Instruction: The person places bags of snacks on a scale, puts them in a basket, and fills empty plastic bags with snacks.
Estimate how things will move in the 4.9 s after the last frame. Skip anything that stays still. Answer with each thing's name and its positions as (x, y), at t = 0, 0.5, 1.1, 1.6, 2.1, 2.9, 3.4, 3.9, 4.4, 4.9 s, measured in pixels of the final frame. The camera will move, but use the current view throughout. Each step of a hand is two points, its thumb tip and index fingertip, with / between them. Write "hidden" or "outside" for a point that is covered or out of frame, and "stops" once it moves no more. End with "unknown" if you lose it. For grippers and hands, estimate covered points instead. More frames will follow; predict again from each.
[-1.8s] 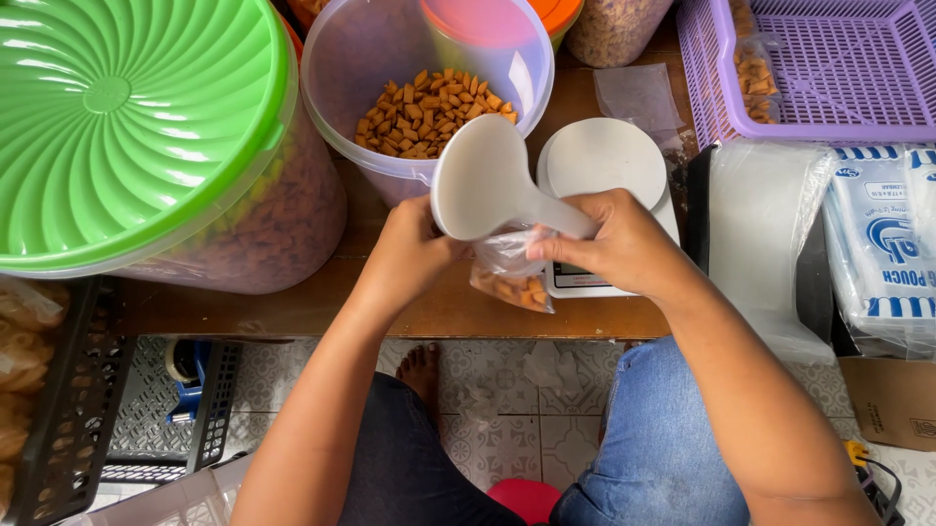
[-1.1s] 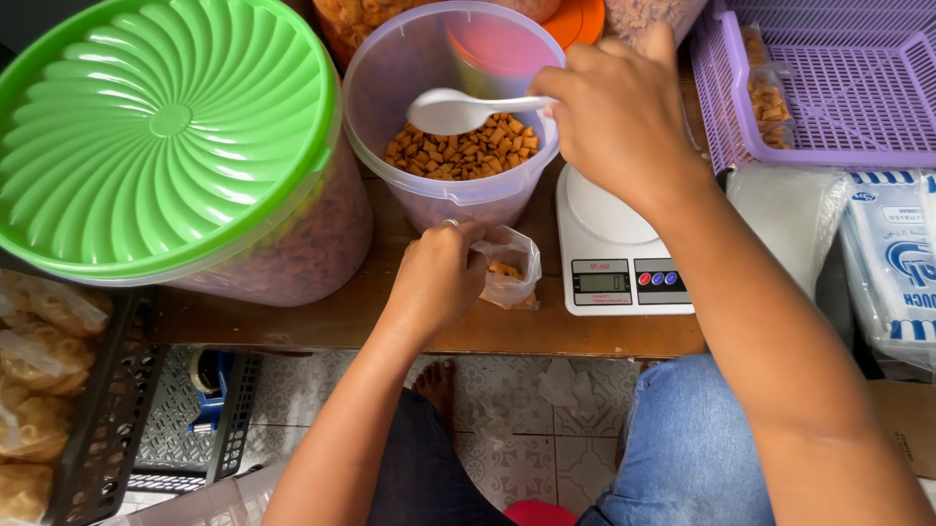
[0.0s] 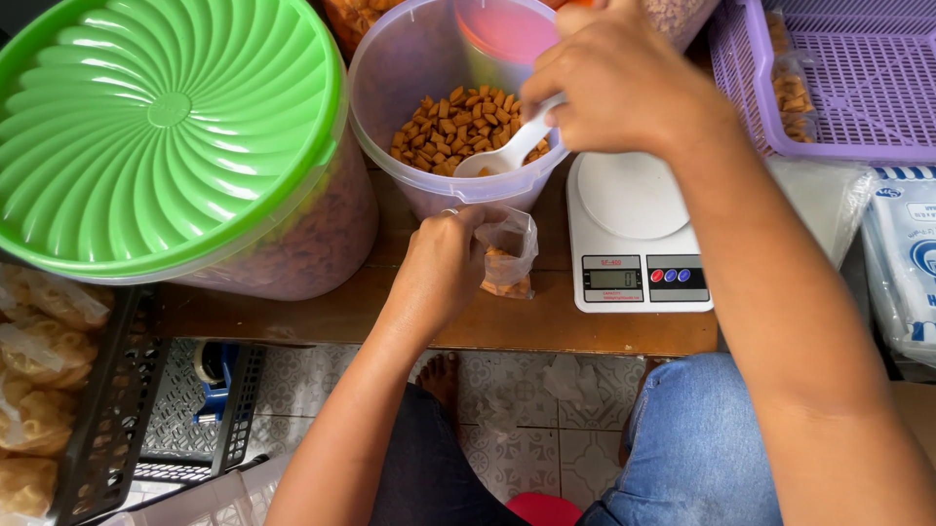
white plastic spoon: (518, 146) (528, 120) (575, 80) (631, 172) (608, 191) (505, 236) (511, 242) (503, 256) (517, 220) (587, 157)
clear plastic bag of orange snacks: (506, 259) (507, 262) (519, 242) (538, 276) (530, 271) (516, 265) (528, 275) (524, 280) (527, 260) (516, 254)
left hand: (465, 245)/(502, 219) (463, 254)/(515, 234) (482, 237)/(518, 200) (514, 251)/(546, 221) (516, 244)/(538, 215) (520, 238)/(525, 197) (520, 230)/(546, 185) (519, 244)/(535, 198) (515, 246)/(504, 229) (500, 250)/(495, 220)
right hand: (561, 112)/(533, 114) (584, 85)/(564, 85) (651, 69)/(634, 58) (727, 169)/(705, 151) (705, 187)/(690, 197) (544, 267)/(542, 242) (536, 271)/(538, 258) (532, 279)/(536, 270) (545, 243)/(543, 241) (537, 236)/(546, 216)

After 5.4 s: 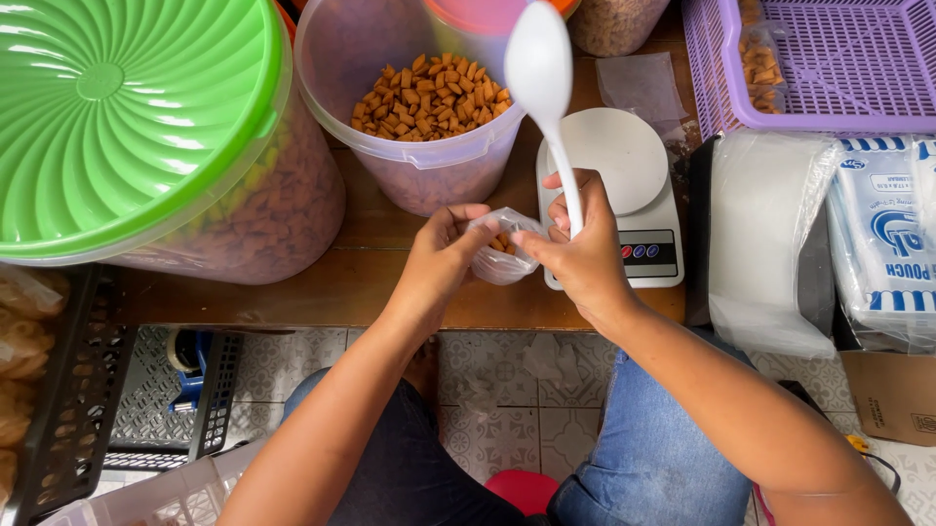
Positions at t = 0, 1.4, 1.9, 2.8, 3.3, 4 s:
white plastic spoon: (553, 129) (463, 46) (444, 101) (562, 68) (600, 156) (554, 171)
left hand: (497, 225)/(486, 213) (460, 251)/(514, 237) (474, 233)/(505, 208) (478, 222)/(499, 197) (486, 217)/(495, 193) (470, 223)/(487, 204)
right hand: (520, 236)/(548, 189) (532, 46)/(513, 32) (482, 78)/(460, 78) (653, 54)/(631, 45) (696, 150)/(675, 135) (656, 172)/(643, 179)

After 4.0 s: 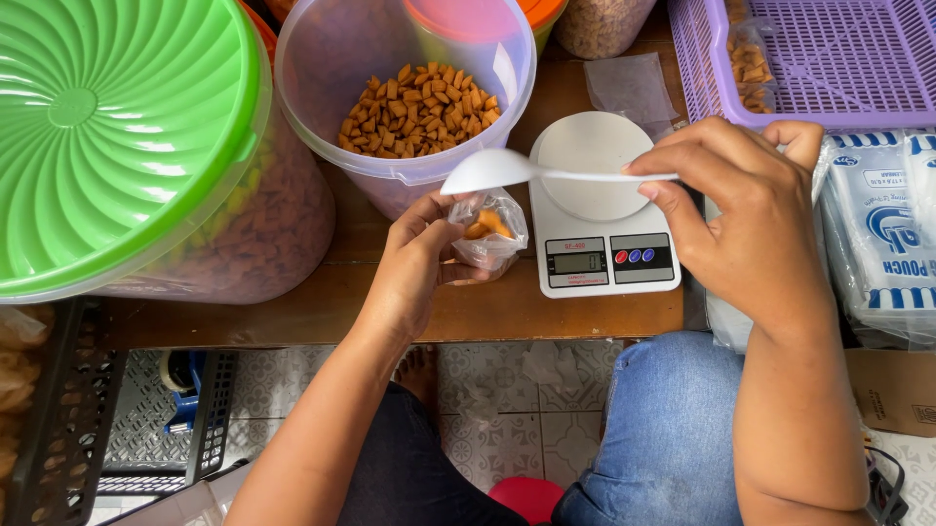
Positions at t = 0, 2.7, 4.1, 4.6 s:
white plastic spoon: (544, 172) (421, 113) stops
clear plastic bag of orange snacks: (487, 234) (520, 225) (542, 208) (538, 244)
left hand: (462, 227)/(479, 207) (491, 216)/(516, 188) (502, 262)/(498, 217) (494, 257)/(493, 223)
right hand: (644, 171)/(632, 178) (410, 453)/(397, 462) (669, 144)/(705, 109) (577, 223)/(571, 222)

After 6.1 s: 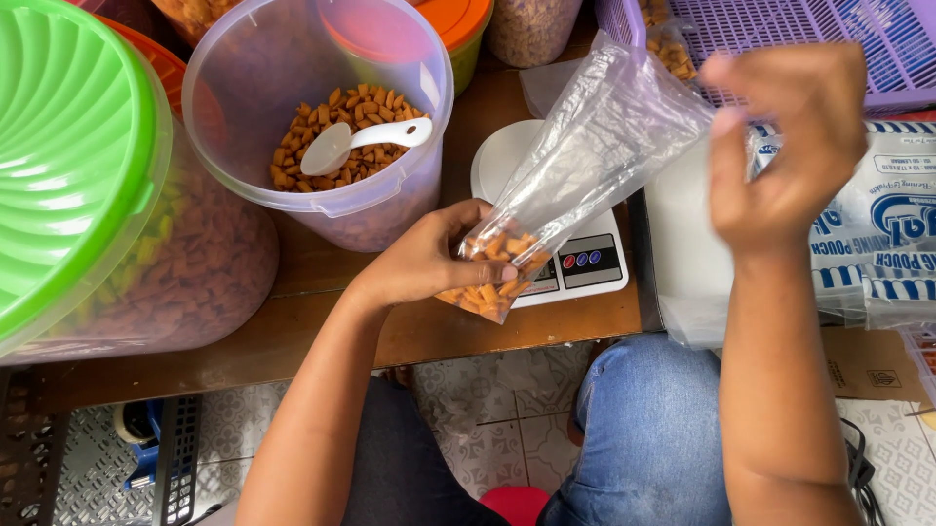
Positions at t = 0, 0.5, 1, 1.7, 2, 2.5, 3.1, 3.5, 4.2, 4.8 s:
clear plastic bag of orange snacks: (534, 226) (524, 226) (532, 194) (547, 165) (552, 160) (549, 162) (550, 165) (550, 161) (643, 64) (760, 71)
left hand: (511, 274)/(513, 240) (533, 235)/(518, 180) (513, 182)/(499, 161) (547, 174)/(517, 156) (527, 174)/(522, 159) (516, 187)/(513, 194) (521, 183)/(503, 154) (530, 180)/(501, 157) (627, 114)/(601, 90) (736, 85)/(728, 56)
right hand: (715, 104)/(698, 88) (568, 201)/(526, 189) (533, 219)/(529, 162) (548, 161)/(568, 141) (575, 152)/(581, 134) (585, 173)/(585, 186) (605, 154)/(599, 136) (567, 151)/(584, 142) (639, 89)/(644, 57) (758, 62)/(761, 62)

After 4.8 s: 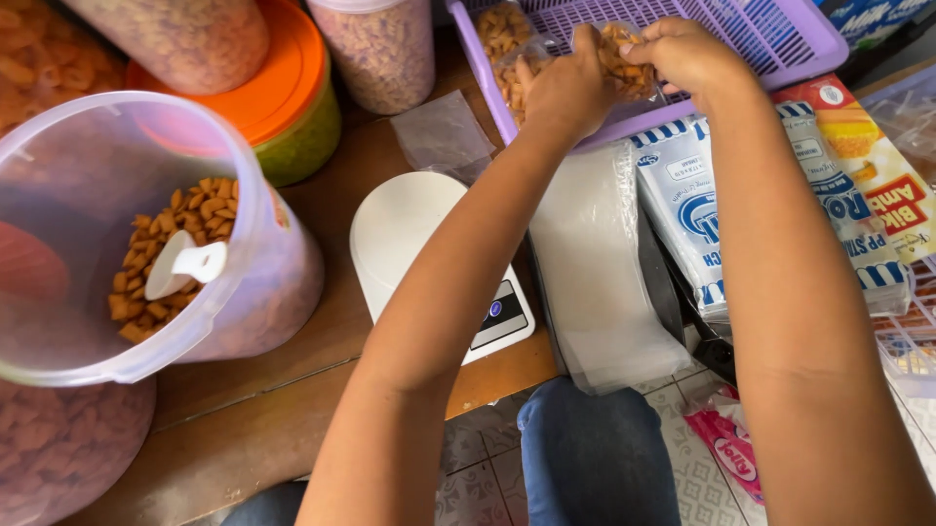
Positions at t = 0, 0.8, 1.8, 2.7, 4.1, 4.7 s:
clear plastic bag of orange snacks: (622, 63) (594, 86) stops
empty clear plastic bag: hidden (603, 245) (584, 207) (381, 244) (379, 222) (387, 232)
left hand: (605, 79)/(592, 52) (552, 154)/(557, 144) (550, 167)/(540, 174) (385, 255)/(336, 221) (377, 247)/(369, 249) (409, 281)/(380, 251)
right hand: (622, 52)/(628, 50) (624, 129)/(618, 140) (588, 194)/(598, 186) (388, 257)/(391, 254) (433, 204)/(437, 221) (420, 264)/(434, 172)

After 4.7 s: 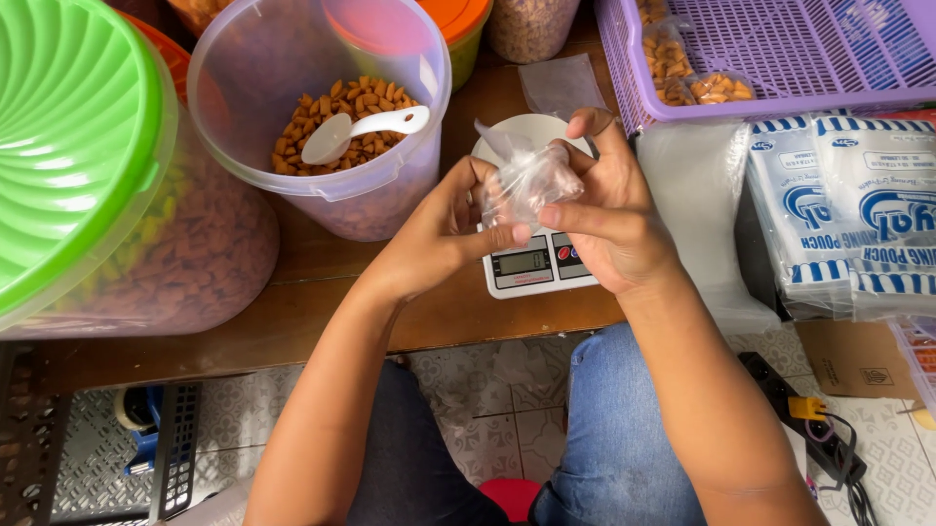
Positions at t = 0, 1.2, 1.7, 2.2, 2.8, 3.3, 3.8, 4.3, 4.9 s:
white plastic spoon: (361, 127) (361, 127) (361, 127) (361, 127) (350, 134) (365, 123) (377, 151) (381, 145) (427, 122)
empty clear plastic bag: (524, 178) (510, 151) (478, 239) (459, 251) (391, 282) (400, 250) (404, 240) (408, 246) (429, 257)
left hand: (524, 231)/(500, 199) (524, 219)/(501, 186) (492, 259)/(476, 214) (447, 252)/(451, 250) (381, 288)/(374, 272) (384, 273)/(385, 261) (380, 266)/(386, 261) (387, 275)/(397, 267) (394, 262)/(412, 259)
right hand: (542, 216)/(575, 135) (530, 180)/(526, 156) (487, 257)/(483, 257) (475, 258)/(467, 270) (361, 105)/(392, 116) (428, 99)/(395, 105) (418, 114)/(394, 128) (433, 98)/(412, 110) (493, 114)/(483, 99)

